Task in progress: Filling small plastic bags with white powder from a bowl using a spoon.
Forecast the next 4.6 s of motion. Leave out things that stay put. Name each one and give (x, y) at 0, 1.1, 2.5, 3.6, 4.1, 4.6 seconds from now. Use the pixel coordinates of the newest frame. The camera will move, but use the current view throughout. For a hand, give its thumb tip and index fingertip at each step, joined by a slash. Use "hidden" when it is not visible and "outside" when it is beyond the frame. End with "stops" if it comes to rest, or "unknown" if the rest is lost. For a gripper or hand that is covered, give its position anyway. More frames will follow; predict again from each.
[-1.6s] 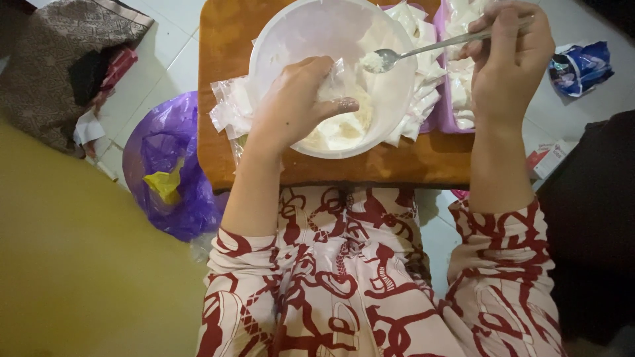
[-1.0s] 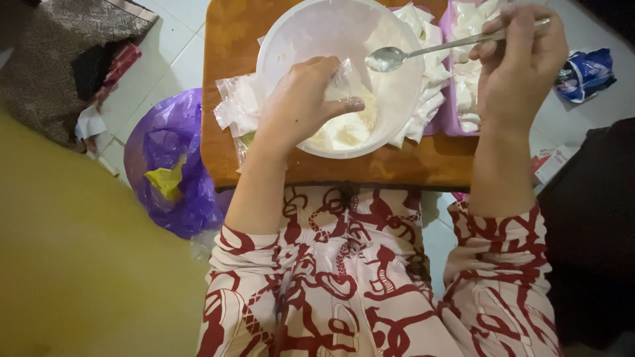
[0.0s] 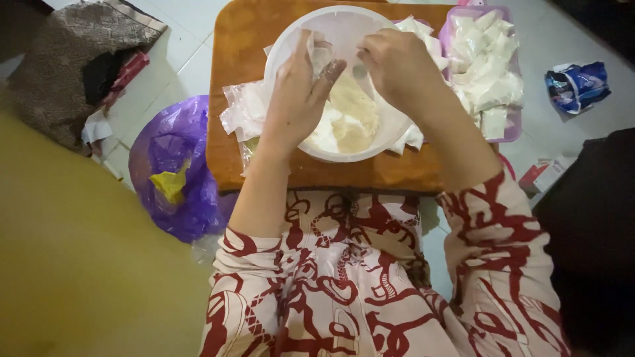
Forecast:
long metal spoon: (363, 56) (395, 72) (452, 64) (387, 89) (443, 41) (329, 73)
small clear plastic bag: (321, 58) (323, 61) (332, 70) (339, 77) (296, 58) (284, 55)
left hand: (343, 61)/(327, 42) (354, 77)/(329, 53) (359, 90)/(336, 65) (361, 93)/(336, 75) (324, 61)/(309, 53) (318, 64)/(296, 49)
right hand: (363, 55)/(362, 51) (444, 32)/(426, 45) (525, 45)/(511, 50) (410, 89)/(399, 106) (486, 49)/(474, 44) (331, 62)/(327, 61)

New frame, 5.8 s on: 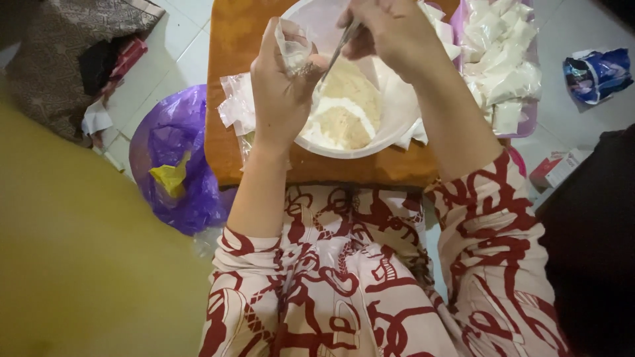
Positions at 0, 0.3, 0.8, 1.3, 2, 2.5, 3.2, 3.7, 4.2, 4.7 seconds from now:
long metal spoon: (335, 55) (393, 36) (447, 46) (455, 45) (461, 40) (465, 39) (399, 71) (409, 31) (334, 99) (375, 54)
small clear plastic bag: (295, 50) (301, 47) (337, 58) (341, 61) (342, 62) (342, 64) (345, 69) (311, 40) (304, 48) (306, 48)
left hand: (328, 65)/(304, 41) (342, 66)/(310, 33) (367, 81)/(340, 55) (371, 83)/(341, 48) (369, 84)/(341, 57) (368, 88)/(341, 58) (370, 89)/(342, 73) (340, 43)/(323, 34) (338, 56)/(315, 35) (347, 54)/(316, 37)
right hand: (355, 2)/(346, 25) outside (509, 14)/(494, 18) (516, 9)/(498, 22) (536, 4)/(514, 17) (541, 2)/(515, 13) (428, 59)/(423, 63) (429, 16)/(425, 6) (336, 82)/(338, 87) outside/(402, 14)

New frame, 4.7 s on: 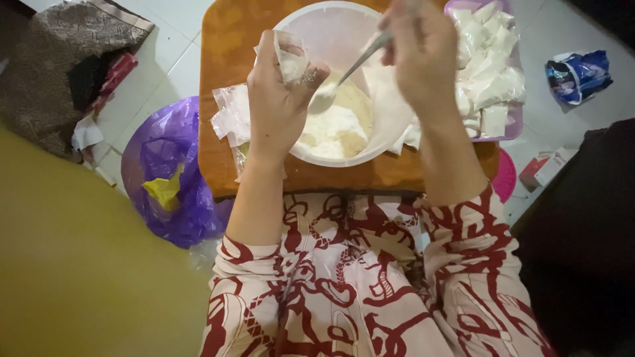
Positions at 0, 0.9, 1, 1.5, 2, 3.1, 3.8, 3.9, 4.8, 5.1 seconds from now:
long metal spoon: (359, 62) (438, 49) (436, 46) (443, 44) (447, 44) (453, 45) (369, 81) (375, 84) (334, 109) (332, 116)
small clear plastic bag: (291, 60) (321, 63) (322, 63) (324, 63) (325, 66) (336, 75) (328, 69) (325, 67) (287, 58) (287, 59)
left hand: (330, 64)/(300, 48) (348, 80)/(320, 64) (347, 80)/(323, 64) (349, 80)/(325, 64) (349, 82)/(329, 61) (356, 98)/(331, 67) (356, 84)/(325, 63) (351, 81)/(324, 60) (324, 59)/(292, 44) (324, 60)/(294, 47)
right hand: (398, 8)/(383, 23) (508, 12)/(483, 22) (512, 9)/(491, 15) (513, 6)/(498, 5) (519, 8)/(499, 11) (537, 6)/(511, 17) (405, 85)/(394, 80) (415, 101)/(406, 101) (330, 98)/(337, 101) (329, 99)/(328, 107)

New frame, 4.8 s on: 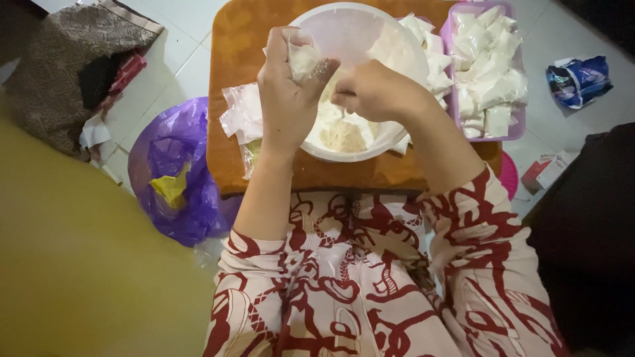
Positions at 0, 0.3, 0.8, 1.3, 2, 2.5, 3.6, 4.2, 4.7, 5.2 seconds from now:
long metal spoon: (343, 111) (341, 117) (341, 115) (341, 116) (340, 115) (344, 90) (438, 52) (451, 48) (451, 45) (411, 61)
small clear plastic bag: (303, 58) (302, 58) (305, 59) (305, 59) (306, 60) (306, 61) (320, 67) (333, 72) (338, 76) (342, 72)
left hand: (338, 60)/(307, 44) (338, 60)/(310, 47) (341, 62)/(313, 49) (341, 63)/(314, 49) (343, 64)/(314, 50) (342, 64)/(313, 51) (356, 77)/(327, 63) (357, 88)/(334, 71) (360, 96)/(337, 63) (358, 90)/(339, 65)
right hand: (340, 100)/(346, 103) (339, 101)/(337, 109) (336, 95)/(342, 106) (335, 97)/(341, 103) (334, 94)/(337, 107) (346, 52)/(344, 73) (503, 12)/(478, 28) (512, 16)/(494, 28) (525, 11)/(507, 24) (457, 43)/(444, 43)

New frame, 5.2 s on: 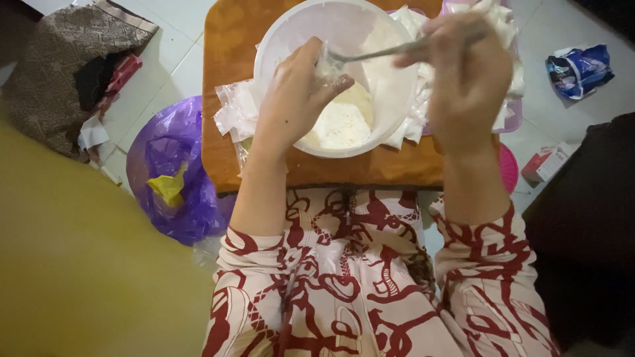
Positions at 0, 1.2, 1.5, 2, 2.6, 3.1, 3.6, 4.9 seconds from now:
long metal spoon: (397, 51) (336, 115) (332, 107) (334, 94) (422, 33) (432, 39) (430, 44) (441, 34)
small clear plastic bag: (329, 64) (292, 56) (293, 57) (292, 56) (295, 52) (299, 55) (302, 56) (319, 64)
left hand: (346, 83)/(326, 58) (328, 57)/(298, 45) (330, 59)/(299, 46) (330, 58)/(299, 50) (332, 59)/(301, 43) (336, 59)/(304, 49) (343, 63)/(309, 50) (347, 77)/(318, 63)
right hand: (443, 31)/(430, 31) (334, 101)/(337, 106) (324, 83)/(329, 97) (331, 54)/(334, 75) outside/(469, 8) (491, 7)/(474, 12) (491, 12)/(477, 17) (512, 0)/(501, 6)

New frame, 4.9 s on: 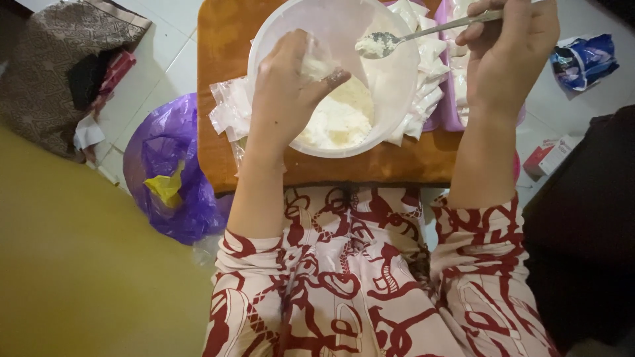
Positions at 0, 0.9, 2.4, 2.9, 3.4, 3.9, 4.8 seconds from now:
long metal spoon: (442, 27) (367, 81) (349, 120) stops
small clear plastic bag: (316, 61) (322, 60) (319, 60) (339, 60) (329, 69) (331, 69) (335, 75)
left hand: (344, 74)/(314, 60) (351, 80)/(322, 58) (338, 85)/(316, 37) (346, 76)/(327, 38) (320, 59)/(319, 58) (316, 55)/(316, 58) (322, 59)/(321, 61)
right hand: outside (393, 103)/(388, 101) (339, 69)/(339, 63) (364, 59)/(362, 53) (342, 65)/(345, 68) (348, 57)/(349, 64) (352, 69)/(355, 55)

